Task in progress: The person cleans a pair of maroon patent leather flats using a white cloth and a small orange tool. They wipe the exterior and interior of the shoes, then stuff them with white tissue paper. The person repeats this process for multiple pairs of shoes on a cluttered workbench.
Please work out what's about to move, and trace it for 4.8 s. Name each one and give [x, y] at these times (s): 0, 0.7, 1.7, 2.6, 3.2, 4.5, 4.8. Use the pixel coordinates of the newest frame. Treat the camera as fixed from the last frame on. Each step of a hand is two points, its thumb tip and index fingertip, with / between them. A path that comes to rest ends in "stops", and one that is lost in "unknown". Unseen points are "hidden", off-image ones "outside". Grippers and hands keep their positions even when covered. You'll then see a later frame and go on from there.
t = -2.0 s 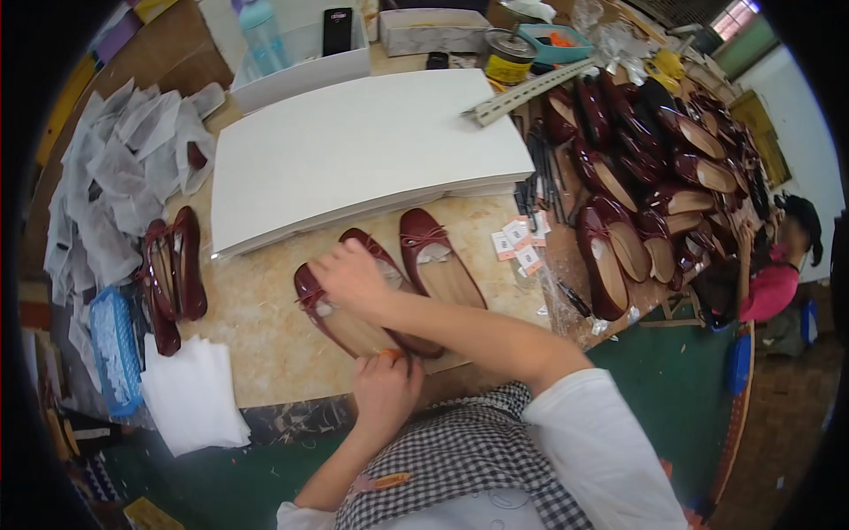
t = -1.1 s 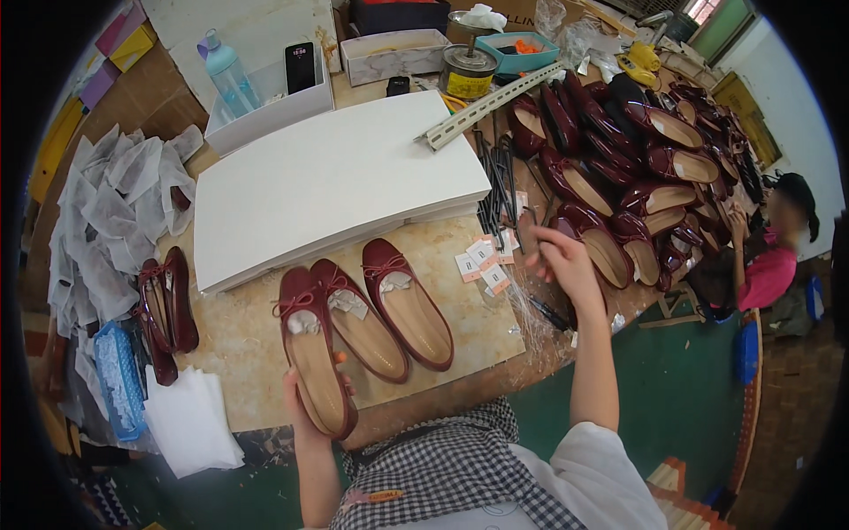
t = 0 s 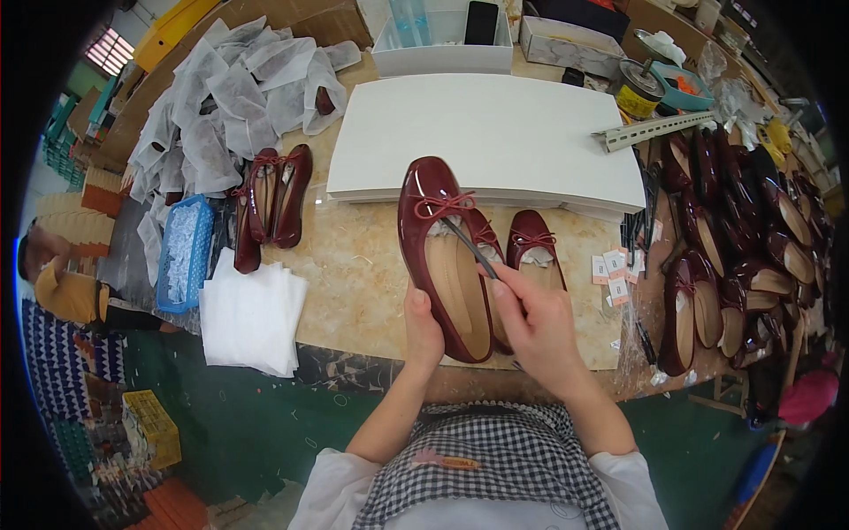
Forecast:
maroon patent flat with bow: [444, 258] [355, 282] [355, 282] [355, 282] [355, 282] [355, 282] [349, 287]
maroon patent flat with bow: [491, 268] [490, 280] [459, 278] [409, 294] [409, 294] [409, 294] [405, 285]
maroon patent flat with bow: [536, 265] [536, 265] [536, 265] [540, 327] [461, 259] [492, 293] [449, 317]
black plastic shoe stick: [470, 248] [345, 291] [345, 291] [345, 291] [345, 291] [345, 291] [341, 304]
black plastic shoe stick: hidden hidden [482, 264] [394, 302] [394, 302] [394, 302] hidden
black plastic shoe stick: hidden hidden hidden [669, 294] [496, 278] [502, 297] [440, 327]
white tissue paper: [488, 254] [479, 260] [459, 253] [417, 283] hidden hidden hidden
white tissue paper: [536, 257] [536, 257] [536, 257] [550, 307] [462, 234] [502, 258] hidden
left hand: [412, 285]/[437, 260] [457, 297]/[439, 262] [437, 293]/[460, 282] [517, 325]/[524, 326] [433, 278]/[453, 263] [487, 304]/[492, 296] [415, 321]/[414, 282]
right hand: [496, 289]/[491, 267] [649, 225]/[655, 228] [493, 303]/[495, 276] [679, 293]/[668, 286] [516, 330]/[505, 304] [503, 327]/[507, 300] [581, 317]/[579, 292]

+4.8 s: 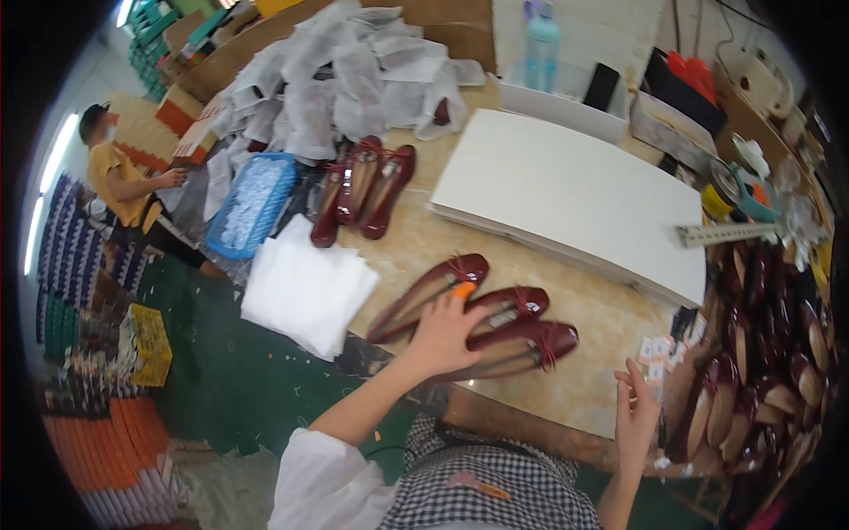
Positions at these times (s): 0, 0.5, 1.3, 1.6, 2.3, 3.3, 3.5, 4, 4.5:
maroon patent flat with bow: [424, 294] [295, 141] [346, 159] stops
maroon patent flat with bow: [507, 351] [315, 151] [388, 162] stops
maroon patent flat with bow: [694, 413] [704, 378] [606, 352] [507, 326] [530, 329] stops
maroon patent flat with bow: [722, 401] [722, 401] [722, 392] [721, 347] [564, 345] stops
maroon patent flat with bow: [749, 413] [749, 413] [744, 426] [742, 342] [621, 347] [631, 345] [631, 345] [618, 353] [624, 348]
white tissue paper: hidden hidden hidden [601, 214] [590, 196] [610, 356] [633, 366] [617, 344] [627, 333]
left hand: [476, 345]/[487, 309] [294, 143]/[289, 133] [595, 359]/[595, 340] [474, 309]/[492, 315] [585, 200]/[583, 166] [590, 344]/[590, 304] [598, 347]/[604, 341] [591, 434]/[576, 427] [572, 205]/[569, 167]
right hand: [622, 385]/[627, 362] [684, 398]/[696, 382] [727, 408]/[738, 399] [735, 349]/[737, 346] [593, 360]/[604, 335] [585, 406]/[608, 359] [613, 383]/[632, 348] [603, 354]/[619, 323] [616, 385]/[632, 358]

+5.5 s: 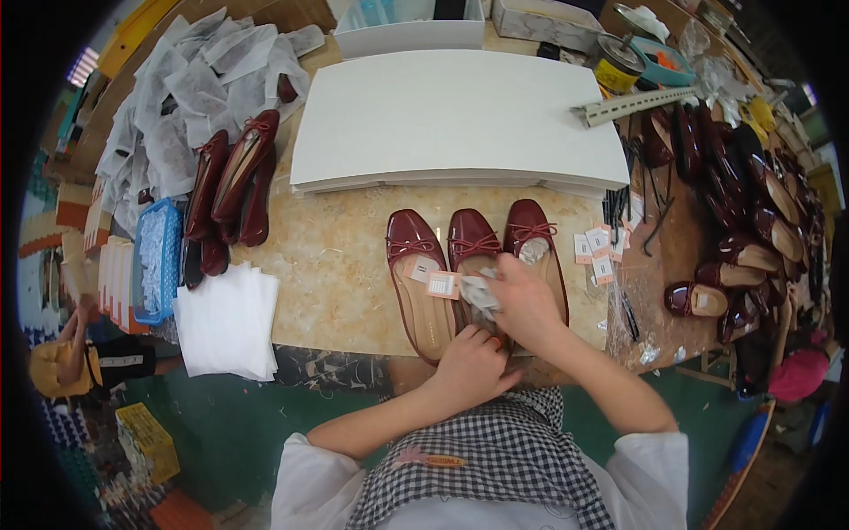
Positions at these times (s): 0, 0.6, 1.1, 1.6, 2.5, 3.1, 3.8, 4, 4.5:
maroon patent flat with bow: [422, 285] [422, 285] [422, 285] [422, 285] [419, 280] [435, 279] [387, 276] [432, 261] [427, 236]
maroon patent flat with bow: [476, 272] [477, 269] [501, 276] stops
black plastic shoe stick: hidden hidden hidden hidden hidden hidden [684, 256] [670, 259] [456, 244]
white tissue paper: [480, 294] [469, 260] [503, 257] stops
white tissue paper: hidden [459, 116] [477, 125] [455, 315] [414, 264] [429, 266] [427, 233] [427, 226] [432, 210]
left hand: [516, 370]/[501, 352] [518, 345]/[496, 331] [514, 163]/[500, 156] [440, 267]/[420, 224] [477, 355]/[457, 317] [378, 329]/[466, 278] [353, 297]/[386, 271] [379, 278]/[450, 271] [403, 278]/[412, 233]
right hand: [491, 282]/[494, 280] [488, 249]/[491, 215] [566, 277]/[586, 234] [466, 344]/[453, 273] [416, 256]/[417, 217] [468, 366]/[428, 326] [685, 259]/[675, 249] [653, 261]/[656, 258] [488, 290]/[480, 261]

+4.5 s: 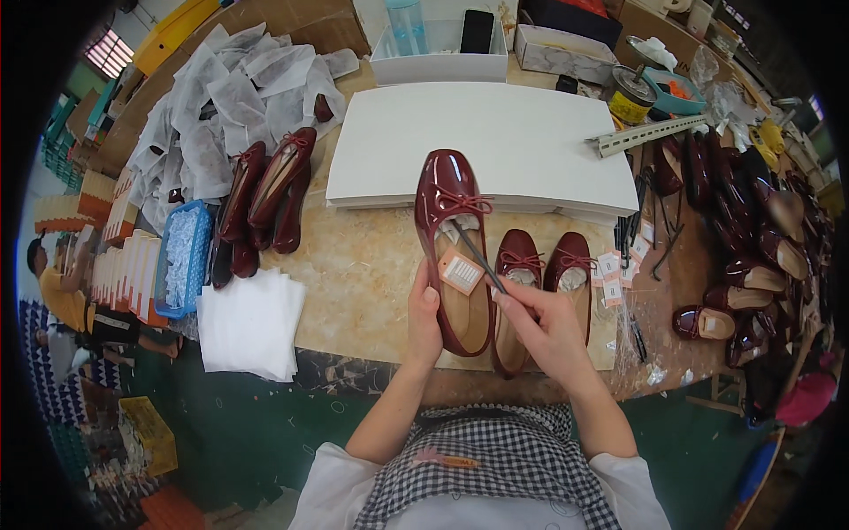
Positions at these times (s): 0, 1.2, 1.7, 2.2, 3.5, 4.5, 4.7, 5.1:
maroon patent flat with bow: [452, 252] [366, 288] [366, 288] [366, 288] [366, 288] [366, 288] [359, 279] [327, 276]
maroon patent flat with bow: [515, 294] [498, 321] [453, 261] [443, 265] [390, 297] [390, 297] [407, 274] [380, 271]
maroon patent flat with bow: [569, 285] [569, 285] [569, 285] [569, 285] [478, 263] [479, 284] [463, 310] [405, 307]
black plastic shoe stick: [479, 258] [360, 292] [360, 292] [360, 292] [360, 292] [360, 292] [352, 289] hidden
black plastic shoe stick: hidden [659, 281] [488, 282] [450, 271] [384, 313] [384, 313] hidden hidden
black plastic shoe stick: hidden hidden hidden hidden [509, 277] [488, 281] [458, 319] [396, 307]
white tissue paper: [572, 278] [572, 278] [572, 278] [572, 278] [483, 239] hidden hidden hidden
white tissue paper: [520, 277] [506, 289] [457, 228] hidden hidden hidden hidden hidden
left hand: [429, 286]/[438, 250] [472, 323]/[512, 328] [411, 284]/[444, 265] [419, 315]/[445, 287] [454, 277]/[467, 263] [483, 307]/[471, 279] [429, 322]/[417, 280] [378, 302]/[383, 276]
right hand: [505, 302]/[499, 277] [676, 281]/[665, 276] [518, 328]/[512, 296] [475, 309]/[477, 280] [529, 333]/[521, 304] [498, 317]/[496, 292] [581, 308]/[577, 282] [583, 323]/[578, 305]

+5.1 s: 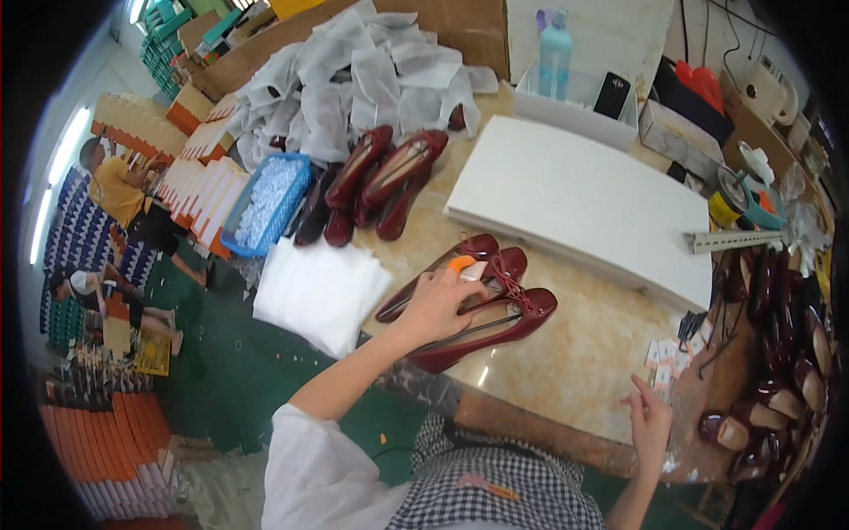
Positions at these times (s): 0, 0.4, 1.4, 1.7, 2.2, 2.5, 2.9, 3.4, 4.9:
maroon patent flat with bow: [431, 276] [306, 156] hidden hidden hidden hidden hidden hidden hidden
maroon patent flat with bow: [487, 329] [336, 170] [416, 170] stops
maroon patent flat with bow: [747, 274] [747, 274] [636, 287] [604, 289] [568, 296] [551, 327] [515, 328] stops
maroon patent flat with bow: hidden hidden [765, 286] [759, 273] [715, 321] [701, 326] [554, 350] stops
maroon patent flat with bow: hidden hidden [777, 285] [774, 274] [741, 313] [744, 315] [622, 328] [610, 357] [606, 357]
white tissue paper: hidden hidden hidden hidden hidden hidden [618, 209] [594, 203] [604, 339]
left hand: [469, 316]/[483, 294] [329, 157]/[327, 148] [600, 303]/[588, 287] [563, 307]/[547, 280] [532, 309]/[530, 299] [524, 336]/[529, 327] [475, 348]/[471, 315] [600, 208]/[592, 171] [587, 434]/[578, 425]
right hand: [635, 394]/[636, 377] [674, 386]/[675, 372] [711, 299]/[721, 288] [743, 287]/[768, 277] [712, 342]/[739, 319] [692, 371]/[725, 346] [594, 368]/[601, 362] [612, 403]/[624, 379] [607, 338]/[626, 314]

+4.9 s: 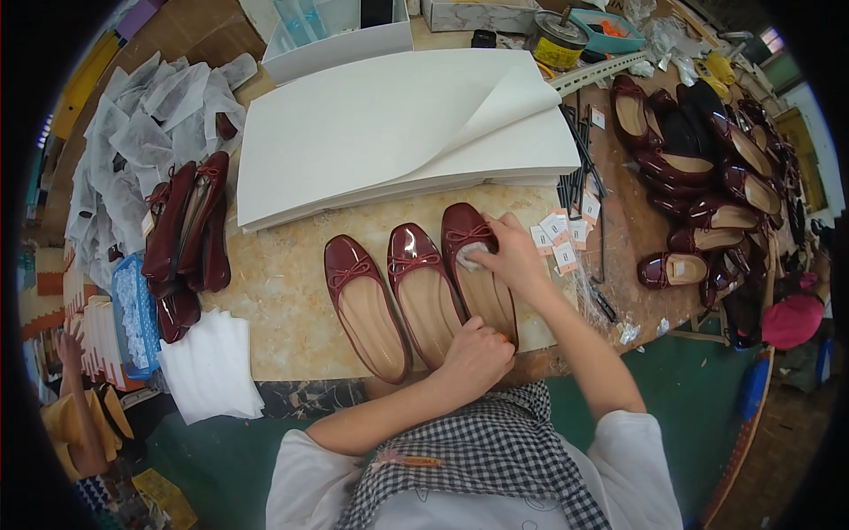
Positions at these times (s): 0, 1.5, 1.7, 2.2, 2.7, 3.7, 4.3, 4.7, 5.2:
maroon patent flat with bow: [366, 309] [366, 309] [366, 309] [366, 309] [366, 309] [358, 298] [356, 303] [365, 268] [364, 279]
maroon patent flat with bow: [479, 278] [469, 264] stops
black plastic shoe stick: hidden hidden hidden hidden hidden hidden [602, 211] [391, 278] [364, 285]
white tissue paper: [398, 126] [408, 280] [417, 287] [417, 275] stops
white tissue paper: hidden [379, 127] [379, 127] [376, 125] [460, 350] [345, 280] [342, 272] [356, 244] [362, 250]
left hand: [511, 360]/[495, 356] [482, 367]/[460, 364] [483, 368]/[460, 365] [387, 132]/[369, 109] [445, 351]/[440, 334] [425, 352]/[412, 356] [342, 325]/[366, 302] [353, 303]/[345, 264] [351, 323]/[357, 293]
right hand: [474, 253]/[482, 216] [420, 281]/[418, 274] [421, 286]/[414, 242] [462, 313]/[456, 267] [455, 324]/[435, 300] [352, 275]/[344, 239] [598, 241]/[603, 235] [436, 324]/[425, 293] [382, 323]/[382, 294]

